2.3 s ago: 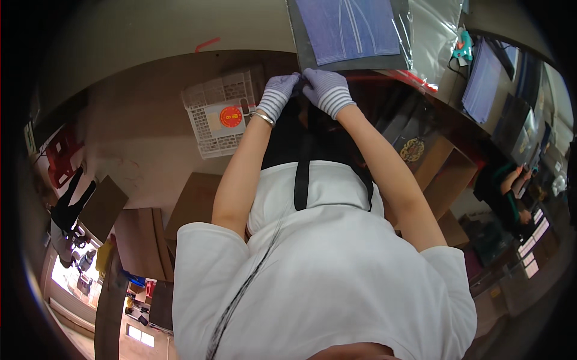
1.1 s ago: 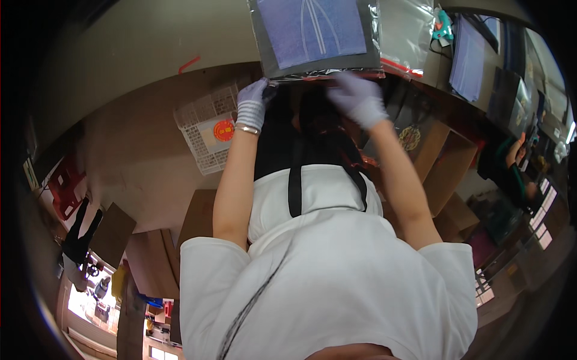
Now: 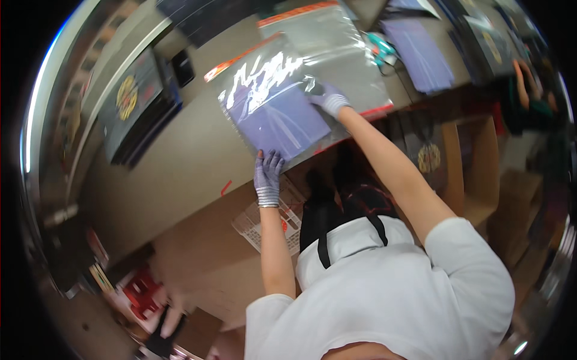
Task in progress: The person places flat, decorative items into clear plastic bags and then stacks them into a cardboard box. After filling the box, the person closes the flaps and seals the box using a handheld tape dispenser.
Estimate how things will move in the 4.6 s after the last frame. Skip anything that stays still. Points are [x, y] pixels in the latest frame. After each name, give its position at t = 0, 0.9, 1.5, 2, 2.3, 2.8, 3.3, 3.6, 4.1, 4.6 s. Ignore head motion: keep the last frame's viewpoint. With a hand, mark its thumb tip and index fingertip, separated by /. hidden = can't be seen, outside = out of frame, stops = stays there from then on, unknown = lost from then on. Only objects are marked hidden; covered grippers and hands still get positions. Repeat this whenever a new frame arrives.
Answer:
bagged purple and black paper garment: [272, 103] [460, 184] [409, 143] [400, 149] [407, 148] [416, 165] [433, 116] [422, 121] [404, 100] [417, 118]
stack of bagged paper garments: [422, 148] [422, 148] [422, 148] [408, 148] [416, 148] [423, 162] [437, 150] [426, 146] [417, 135] [425, 144]
left hand: [256, 158]/[262, 148] [431, 180]/[435, 176] [394, 157]/[367, 153] [379, 171]/[374, 169] [377, 165]/[380, 165] [394, 173]/[382, 167] [403, 192]/[393, 175] [374, 164]/[370, 153] stops
right hand: [308, 97]/[315, 88] [464, 214]/[466, 208] [431, 135]/[435, 129] [421, 136]/[424, 126] [425, 136]/[426, 130] [437, 171]/[437, 160] [455, 187]/[452, 176] [439, 164]/[435, 154] [433, 139]/[431, 126] [460, 177]/[456, 162]

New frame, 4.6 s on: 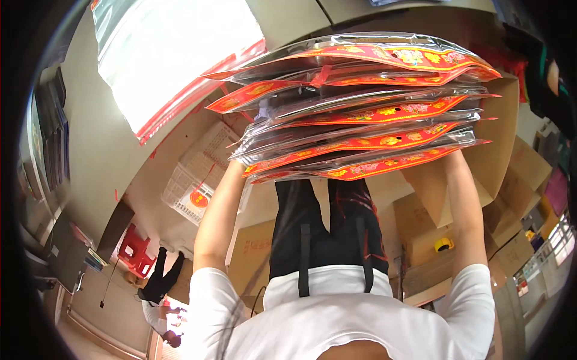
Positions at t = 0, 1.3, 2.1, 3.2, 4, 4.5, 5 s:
bagged purple and black paper garment: [361, 52] [363, 69] [370, 166] [446, 174] [430, 146] [442, 150] [440, 150]
stack of bagged paper garments: [361, 110] [364, 126] [385, 193] [454, 185] [434, 149] [444, 151] [440, 151]
left hand: [275, 127]/[272, 112] [279, 131]/[275, 114] [332, 200]/[330, 165] [460, 132]/[450, 132] [446, 132]/[447, 117] [452, 131]/[453, 123] [440, 82]/[452, 79]
right hand: [431, 177]/[433, 145] [401, 129]/[406, 95] [432, 220]/[423, 197] [474, 213]/[474, 212] [414, 169]/[412, 174] [432, 132]/[427, 130] [429, 134]/[431, 127]

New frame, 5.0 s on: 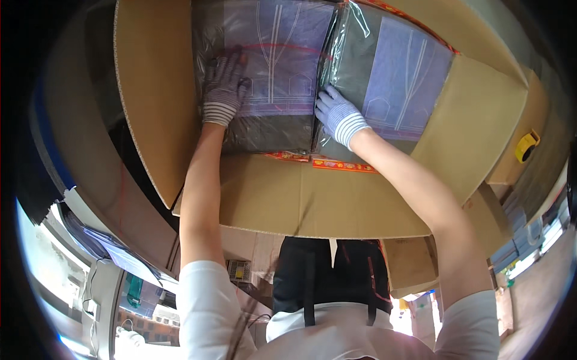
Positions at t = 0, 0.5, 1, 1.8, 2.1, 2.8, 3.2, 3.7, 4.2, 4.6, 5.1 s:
large cardboard box: [311, 112] [311, 112] [311, 112] [410, 107] [479, 140] [475, 128] [490, 133] [467, 132] [445, 115] [463, 121] [452, 106]
thin red plastic strip: [275, 47] [266, 51] [419, 241] hidden hidden hidden hidden hidden hidden hidden hidden
left hand: [247, 80]/[243, 54] [236, 70]/[221, 51] [155, 167]/[131, 149] [148, 85]/[147, 92] outside [494, 31]/[493, 19] [497, 57]/[500, 43] [459, 103]/[471, 87] [433, 99]/[425, 82] [433, 90]/[437, 97] [457, 69]/[451, 55]
right hand: [324, 125]/[319, 108] [316, 53]/[313, 45] [428, 257]/[423, 253] [473, 175]/[467, 178] [468, 225]/[463, 226] [479, 184]/[474, 178] [445, 128]/[445, 123] [459, 239]/[460, 240] [431, 142]/[439, 152] [474, 132]/[486, 120] [495, 155]/[498, 149]

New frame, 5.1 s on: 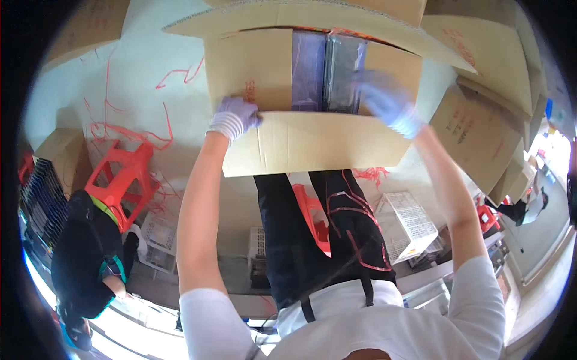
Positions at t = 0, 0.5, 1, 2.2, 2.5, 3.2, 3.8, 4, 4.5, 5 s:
yellow tape dispenser: outside outside outside [337, 127] [334, 126] [303, 116] [297, 118] [325, 115] [474, 148] [438, 124]
left hand: [261, 119]/[249, 115] [249, 129]/[202, 120] [273, 127]/[259, 99] [276, 123]/[272, 111] [291, 116]/[295, 115] [232, 93]/[232, 98] [230, 100]/[237, 101] [225, 96]/[201, 95] [219, 95]/[188, 95] [370, 96]/[354, 71]
right hand: [366, 98]/[360, 87] [355, 130]/[358, 103] [353, 127]/[357, 100] [355, 139]/[352, 124] [348, 139]/[349, 124] [308, 122]/[318, 119] [302, 123]/[315, 121] [333, 120]/[345, 119] [476, 154]/[483, 151] [437, 130]/[447, 129]

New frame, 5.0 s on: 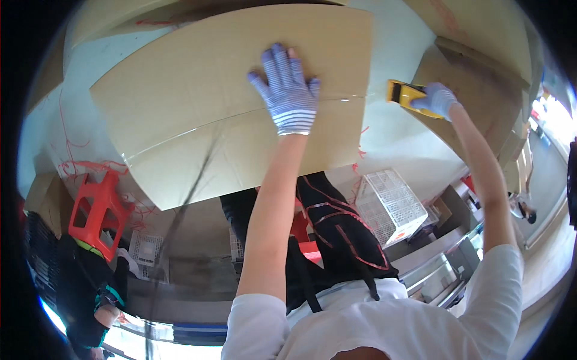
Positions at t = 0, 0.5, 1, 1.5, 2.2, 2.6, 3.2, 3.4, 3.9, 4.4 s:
yellow tape dispenser: [413, 97] [352, 53] [354, 151] [343, 196] [300, 229] [298, 225] [302, 238] [291, 199] [257, 220] [226, 173]
left hand: [312, 79]/[283, 53] [339, 80]/[352, 57] [357, 93]/[348, 88] [378, 187]/[371, 180] [355, 15]/[350, 13] [319, 18]/[312, 1] [353, 47]/[338, 40] [355, 47]/[339, 39] [344, 25]/[339, 20] [337, 18]/[333, 17]
right hand: [412, 105]/[427, 101] [343, 64]/[349, 74] [358, 169]/[353, 165] [360, 222]/[355, 211] [309, 238]/[303, 238] [308, 236]/[303, 236] [310, 246]/[310, 247] [306, 207]/[302, 211] [285, 248]/[290, 247] [300, 158]/[291, 164]

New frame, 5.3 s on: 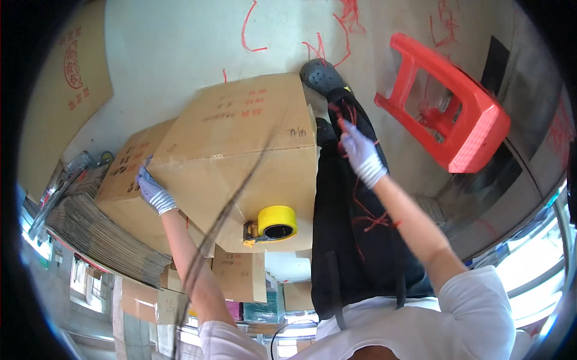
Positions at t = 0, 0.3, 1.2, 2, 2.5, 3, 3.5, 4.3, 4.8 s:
large cardboard box: [236, 162] [236, 162] [234, 168] [250, 165] [255, 156] [246, 164] [242, 167] stops
yellow tape dispenser: [271, 226] [271, 226] [271, 226] [271, 226] [271, 226] [271, 226] [254, 210] [266, 239] [278, 221]
left hand: [140, 175]/[144, 161] [137, 172]/[143, 155] [126, 157]/[152, 139] [162, 152]/[160, 147] [172, 123]/[165, 135] [182, 219]/[186, 209] [247, 244]/[241, 238] [217, 233]/[217, 229] [174, 212]/[175, 211]
right hand: [343, 131]/[343, 117] [305, 105]/[304, 94] [310, 150]/[295, 115] [356, 161]/[358, 141] [296, 92]/[308, 88] [302, 99]/[287, 107] [269, 222]/[268, 211] [285, 252]/[279, 232] [289, 234]/[293, 213]

